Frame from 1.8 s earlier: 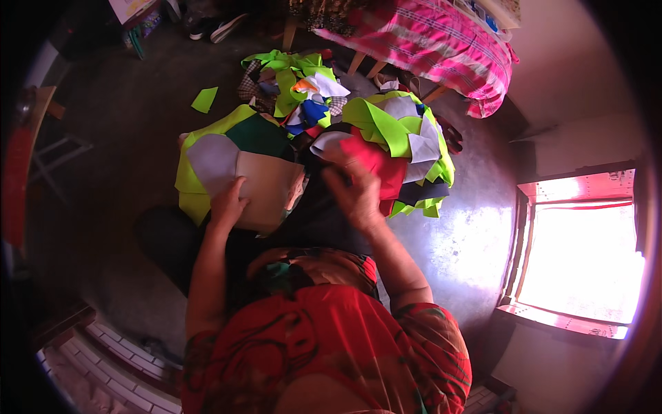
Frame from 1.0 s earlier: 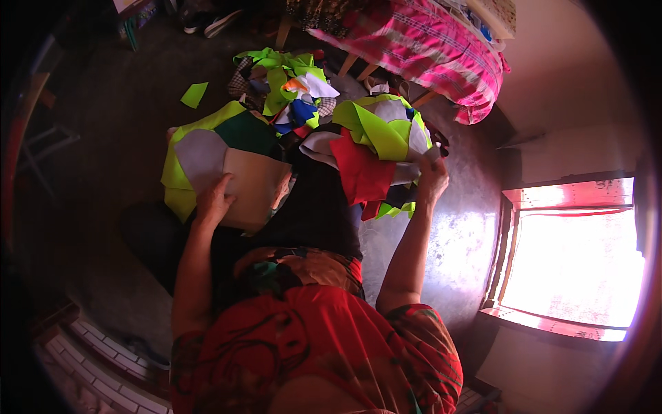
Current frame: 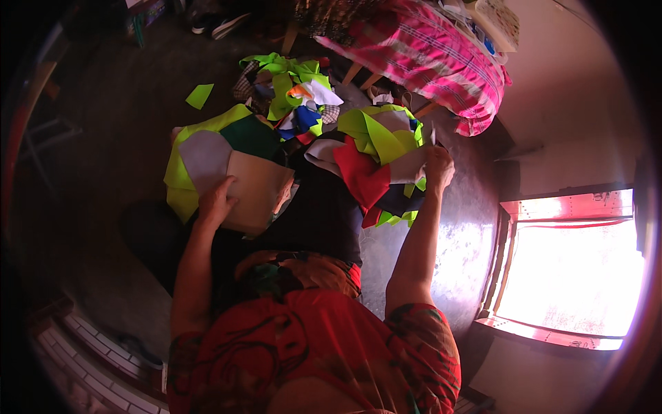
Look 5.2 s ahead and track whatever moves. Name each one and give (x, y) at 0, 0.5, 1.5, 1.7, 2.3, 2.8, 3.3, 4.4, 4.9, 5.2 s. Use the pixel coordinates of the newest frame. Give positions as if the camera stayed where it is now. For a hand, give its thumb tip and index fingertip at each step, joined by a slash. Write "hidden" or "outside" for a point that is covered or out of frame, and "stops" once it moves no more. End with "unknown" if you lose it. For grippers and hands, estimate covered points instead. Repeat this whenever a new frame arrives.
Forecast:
long grey fabric strip: (405, 166) (428, 149) (321, 100) (284, 114) (234, 167) (227, 196) (232, 196) (241, 194) (243, 189) (252, 184)
rounded neon green fabric piece: (372, 132) (372, 132) (372, 132) (372, 132) (372, 132) (372, 132) (372, 132) (372, 132) (372, 132) (401, 142)
left hand: (233, 201)/(234, 180) (234, 199)/(233, 179) (235, 161)/(247, 135) (222, 163)/(252, 157) (178, 203)/(187, 194) (188, 219)/(185, 209) (189, 226)/(183, 218) (218, 219)/(214, 212) stops
right hand: (430, 148)/(434, 149) (500, 152)/(498, 148) (425, 77)/(403, 44) (352, 79)/(315, 53) (308, 114)/(286, 100) (307, 137)/(311, 134) (278, 147)/(283, 134) (266, 180)/(270, 165) (259, 179)/(261, 163) (355, 138)/(372, 118)

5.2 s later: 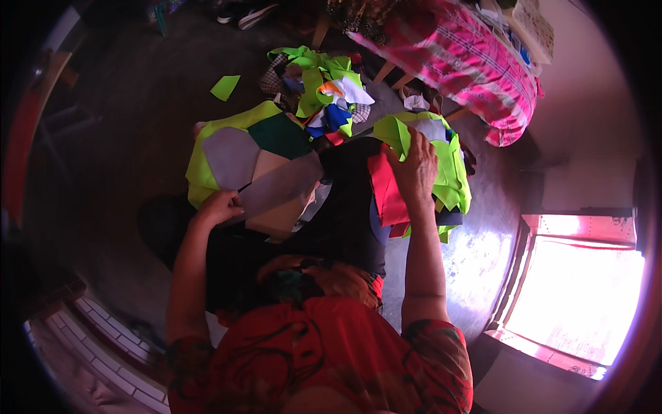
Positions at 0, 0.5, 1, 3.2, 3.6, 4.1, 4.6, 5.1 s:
long grey fabric strip: (279, 184) (280, 186) (279, 187) (268, 192) (296, 179) stops
rounded neon green fabric piece: (440, 160) (410, 141) (444, 156) (343, 157) (226, 165) (240, 191) (234, 197) (235, 196)
left hand: (241, 213)/(237, 207) (243, 209)/(239, 204) (242, 207)/(239, 203) (234, 184)/(237, 189) (167, 166)/(203, 157) (217, 200)/(216, 179) (210, 208)/(203, 186) (220, 194)/(214, 185)
right hand: (390, 149)/(410, 129) (428, 138)/(432, 140) (470, 170)/(469, 162) (370, 140)/(349, 124) (268, 145)/(252, 141) (261, 185)/(260, 168) (269, 188)/(266, 168) (257, 199)/(255, 196)

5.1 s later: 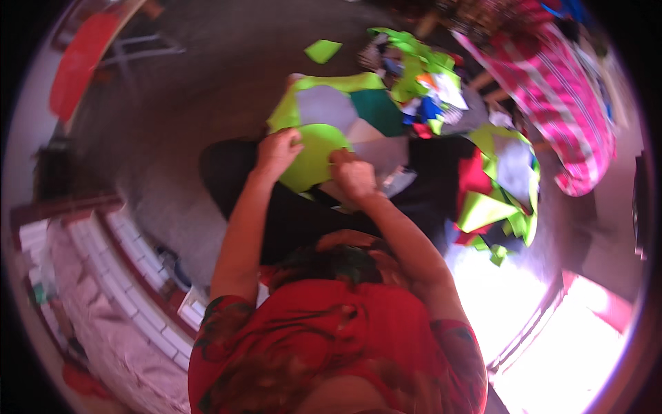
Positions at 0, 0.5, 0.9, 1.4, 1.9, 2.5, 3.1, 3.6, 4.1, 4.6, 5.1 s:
pointed neon green fabric piece: hidden hidden hidden hidden hidden (542, 213) (559, 214) (469, 156) (364, 158) (345, 152) (307, 106)
left hand: (298, 150)/(294, 140) (299, 160)/(293, 148) (297, 160)/(291, 148) (297, 160)/(292, 149) (298, 158)/(290, 147) (296, 157)/(290, 147) (296, 158)/(289, 148) (309, 148)/(301, 143) (335, 150)/(333, 129) (337, 150)/(337, 138) (296, 116)/(294, 112)
right hand: (336, 164)/(335, 161) (329, 176)/(332, 161) (509, 161)/(519, 153) (527, 198)/(527, 205) (545, 240)/(547, 230) (536, 202)/(543, 202) (577, 230)/(577, 212) (495, 151)/(488, 141) (370, 153)/(369, 150) (381, 147)/(375, 141) (382, 148)/(378, 143)

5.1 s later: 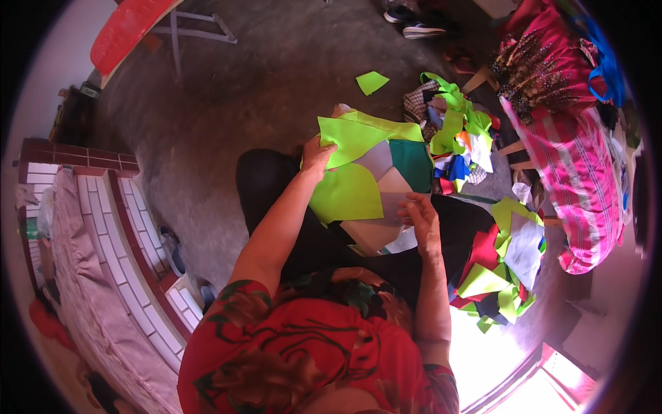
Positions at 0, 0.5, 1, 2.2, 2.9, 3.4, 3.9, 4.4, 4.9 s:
pointed neon green fabric piece: (350, 139) (349, 139) (346, 137) (335, 134) (345, 134) stops
left hand: (337, 146)/(336, 140) (332, 143)/(331, 137) (333, 143)/(330, 137) (330, 146)/(323, 139) (334, 161)/(334, 149) stops
right hand: (410, 203)/(408, 196) (403, 204)/(399, 198) (401, 206)/(398, 200) (399, 207)/(395, 201) (481, 239)/(481, 230) (506, 261)/(517, 248) (505, 249)/(515, 249) (500, 250)/(506, 250) (529, 263)/(529, 258)

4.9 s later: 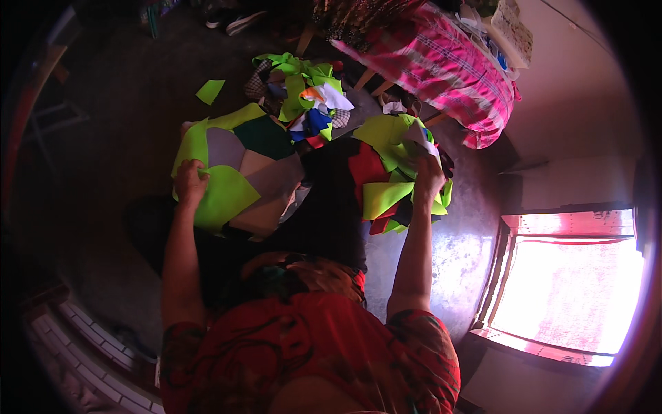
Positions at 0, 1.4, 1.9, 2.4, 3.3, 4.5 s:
pointed neon green fabric piece: (192, 148) (178, 163) stops
wide light grey fabric piece: (422, 140) (271, 181) (256, 192) (237, 122) (240, 140) (238, 144)
left hand: (204, 176)/(199, 167) (201, 162)/(241, 155) (214, 166)/(213, 158) (190, 133)/(187, 122) (199, 143)/(190, 132) (195, 127)/(187, 109)
right hand: (422, 157)/(421, 154) (306, 157)/(286, 153) (277, 182)/(270, 174) (279, 115)/(270, 104) (291, 146)/(291, 120) (267, 166)/(266, 163)

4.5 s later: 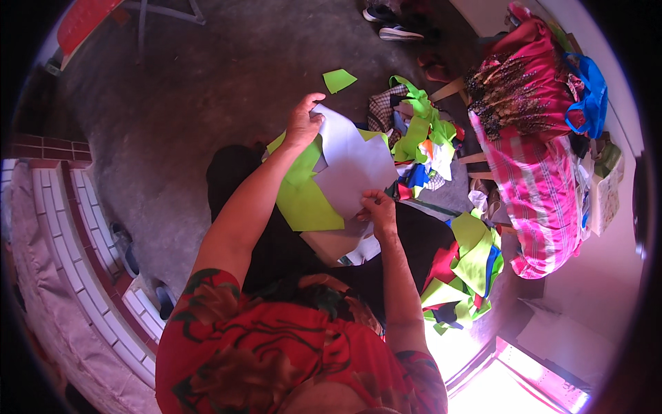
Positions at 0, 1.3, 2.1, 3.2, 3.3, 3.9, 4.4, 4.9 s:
large angular neon green fabric piece: (475, 261) (475, 261) (471, 254) (412, 209) (397, 200) (355, 206) (351, 205) (348, 202)
left hand: (320, 118)/(323, 96) (321, 177)/(336, 150) (315, 184)/(330, 156) (321, 186)/(333, 157) (321, 186)/(333, 157) (328, 186)/(337, 159) (326, 207)/(340, 184) (324, 208)/(346, 187)
right hand: (363, 198)/(363, 195) (388, 240)/(393, 223) (472, 267)/(484, 264) (449, 227)/(454, 224) (431, 216)/(435, 213) (373, 221)/(373, 211) (370, 225)/(372, 212) (369, 213)/(382, 198)

